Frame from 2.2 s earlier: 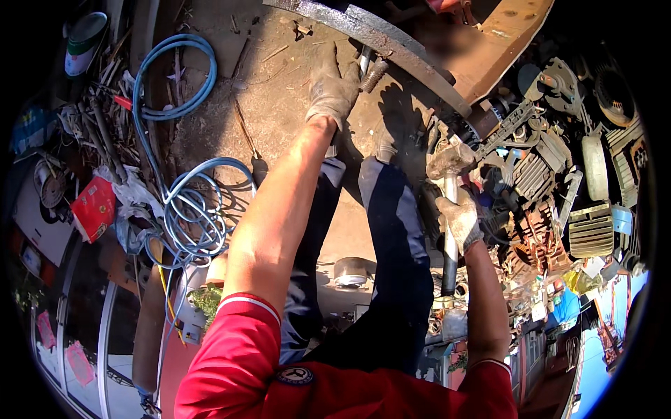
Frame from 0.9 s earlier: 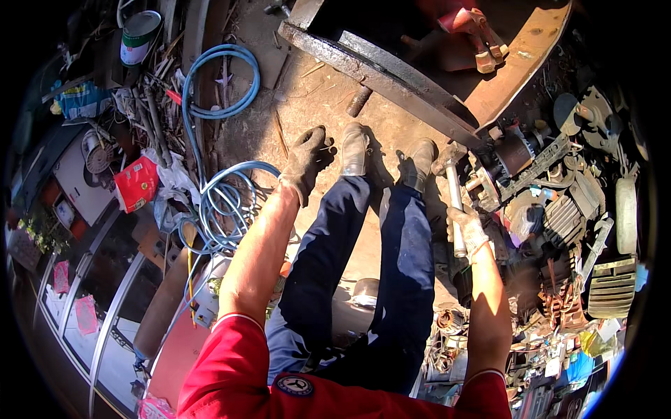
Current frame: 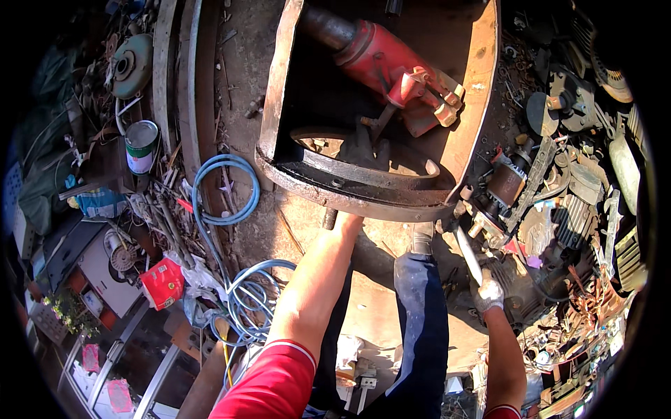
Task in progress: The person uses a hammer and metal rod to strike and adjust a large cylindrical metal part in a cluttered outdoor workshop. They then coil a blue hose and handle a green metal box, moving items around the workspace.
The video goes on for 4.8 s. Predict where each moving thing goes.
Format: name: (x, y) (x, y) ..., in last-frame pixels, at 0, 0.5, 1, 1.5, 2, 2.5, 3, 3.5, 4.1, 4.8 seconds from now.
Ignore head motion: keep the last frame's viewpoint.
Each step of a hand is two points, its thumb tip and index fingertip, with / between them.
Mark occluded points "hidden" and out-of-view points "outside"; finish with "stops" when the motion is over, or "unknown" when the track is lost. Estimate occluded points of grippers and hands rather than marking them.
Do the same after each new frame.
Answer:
sledgehammer with silver pipe handle: (464, 243) (458, 233) (465, 230) (470, 228) (477, 230) stops
short metal rod: (382, 122) (328, 229) (367, 250) (388, 256) (404, 294) (371, 265) (353, 238) (493, 182) (469, 211) (466, 183)
left hand: (371, 143)/(355, 132) (328, 237)/(325, 241) (363, 269)/(360, 273) (384, 280)/(381, 283) (399, 321)/(394, 313) (337, 364)/(330, 303) (279, 14)/(275, 21) outside/(268, 2) (291, 62)/(271, 29) (425, 111)/(423, 81)
right hand: (473, 277)/(481, 269) (470, 272)/(480, 263) (463, 260)/(470, 249) (480, 252)/(487, 247) (400, 319)/(399, 306) (384, 296)/(390, 289) (358, 283)/(361, 289) (444, 240)/(451, 238) (426, 251)/(428, 246) (427, 222)/(425, 225)

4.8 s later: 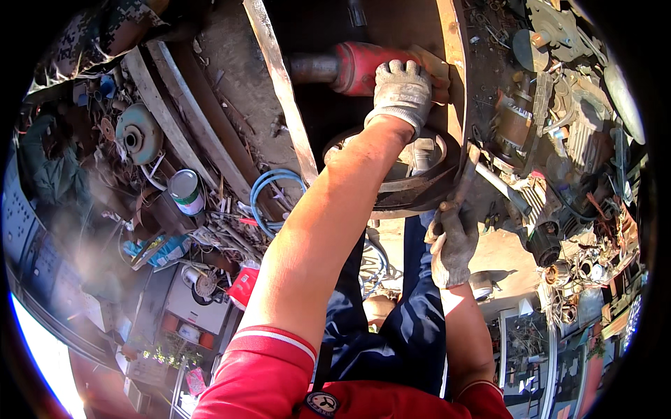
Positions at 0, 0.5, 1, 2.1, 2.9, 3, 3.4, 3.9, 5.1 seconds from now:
short metal rod: (462, 184) (482, 192) (494, 195) (413, 211) (422, 220) (439, 226) (495, 190) hidden hidden
red hydraulic bottle jack: (372, 69) (367, 52) (375, 50) (376, 56) stops
left hand: (428, 101)/(419, 73) (388, 93)/(387, 74) (403, 121)/(398, 113) (324, 133)/(289, 101) (352, 208)/(350, 189) (363, 228)/(357, 202) (363, 251)/(364, 229) (381, 205)/(377, 194) (347, 87)/(354, 83)
right hand: (446, 205)/(446, 204) (467, 213)/(465, 211) (478, 223)/(479, 219) (399, 247)/(402, 242) (408, 252)/(411, 247) (423, 252)/(425, 249) (485, 228)/(492, 213) (384, 247)/(389, 232) (399, 80)/(407, 75)

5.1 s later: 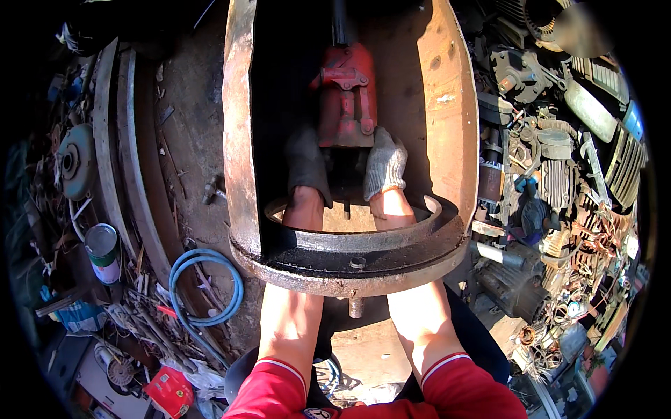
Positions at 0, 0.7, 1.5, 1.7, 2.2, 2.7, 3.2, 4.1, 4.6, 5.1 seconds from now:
red hydraulic bottle jack: (347, 94) (350, 146) (349, 199) (342, 251) (334, 252) (342, 255) (370, 288) (444, 318) (457, 359) (453, 362)
left hand: (308, 132)/(315, 132) (304, 223)/(307, 218) (329, 265)/(334, 273) (329, 261)/(335, 265) (306, 221)/(296, 214) (318, 239)/(316, 228) (325, 292)/(345, 287) (455, 344)/(448, 344) (467, 380)/(458, 374) (426, 344)/(410, 333)
right hand: (372, 125)/(376, 128) (390, 225)/(384, 225) (384, 255)/(383, 248) (382, 252)/(379, 247) (328, 230)/(341, 212) (323, 232)/(328, 203) (356, 338)/(382, 298) (447, 362)/(458, 343) (453, 389)/(460, 381) (448, 389)/(458, 381)

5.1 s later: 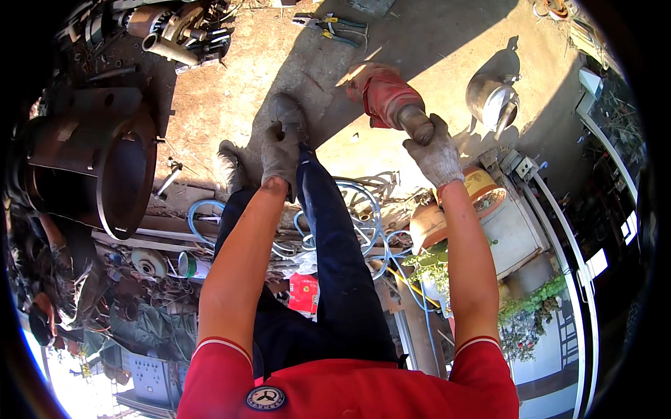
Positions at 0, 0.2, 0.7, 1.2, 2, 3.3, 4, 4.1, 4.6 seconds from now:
red hydraulic bottle jack: (389, 98) (386, 100) (371, 96) (381, 95) (381, 95) (381, 95) (381, 95) (381, 95) hidden
left hand: (293, 125)/(283, 126) (271, 156)/(266, 149) (246, 175)/(250, 168) (210, 207)/(215, 198) (167, 261)/(171, 247) (172, 304)/(189, 292) (195, 261)/(206, 246) (197, 264)/(206, 249) (229, 286)/(233, 278)
right hand: (409, 142)/(435, 116) (407, 137)/(433, 116) (402, 121)/(437, 104) (297, 181)/(292, 154) (174, 286)/(180, 277) (320, 51)/(333, 53) (380, 132)/(384, 127) (370, 122)/(379, 118) (216, 221)/(215, 221)

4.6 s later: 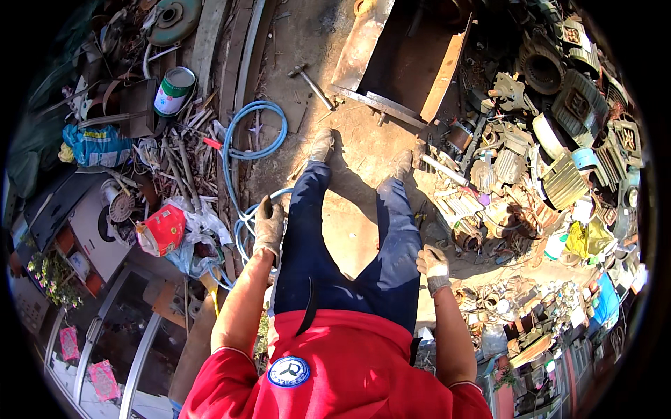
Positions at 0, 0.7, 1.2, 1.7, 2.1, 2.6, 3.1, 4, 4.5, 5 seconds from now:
large rusty cylindrical metal housing: (407, 52) (407, 52) (407, 52) (407, 52) (407, 52) (407, 52) (407, 52) (408, 48) (393, 47) (390, 46)
left hand: (279, 204)/(269, 197) (231, 205)/(236, 205) (253, 194)/(257, 197) (269, 230)/(273, 230) (259, 233)/(266, 231) (242, 202)/(243, 197) (322, 100)/(319, 95) (365, 8)/(362, 7) (357, 38)/(346, 39) (355, 48)/(348, 48)
right hand: (425, 250)/(429, 253) (454, 276)/(450, 269) (451, 284)/(449, 281) (484, 269)/(479, 267) (493, 261)/(492, 253) (465, 263)/(462, 257) (454, 114)/(466, 113) (441, 58)/(463, 58) (445, 58)/(465, 59) (449, 61)/(464, 59)

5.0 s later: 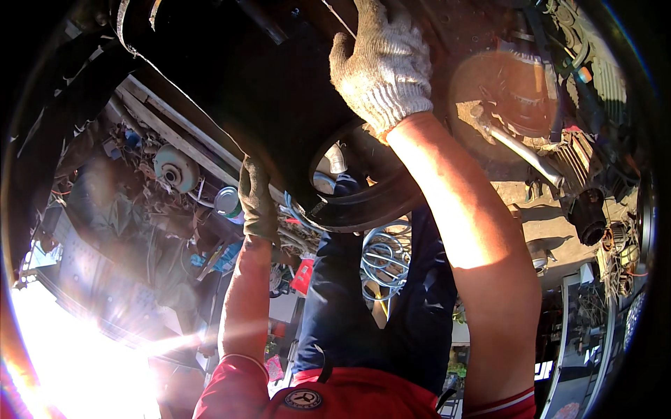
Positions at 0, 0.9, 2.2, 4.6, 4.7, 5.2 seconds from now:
sledgehammer with silver pipe handle: (514, 145) hidden hidden (415, 198) (417, 197) (406, 204)
small metal hammer: (309, 136) (309, 136) (309, 136) (309, 136) (309, 136) (301, 167)
large rusty cylindrical metal housing: (294, 73) (293, 88) (196, 173) (235, 228) stops
left hand: (256, 165)/(260, 154) (265, 184)/(274, 179) (311, 231)/(318, 227) (329, 243)/(337, 240) (329, 244)/(337, 242) (322, 248)/(331, 243)
right hand: (350, 33)/outside (372, 23)/outside (207, 133)/(224, 121) (321, 177)/(327, 165) (328, 155)/(335, 144) (303, 177)/(306, 176)

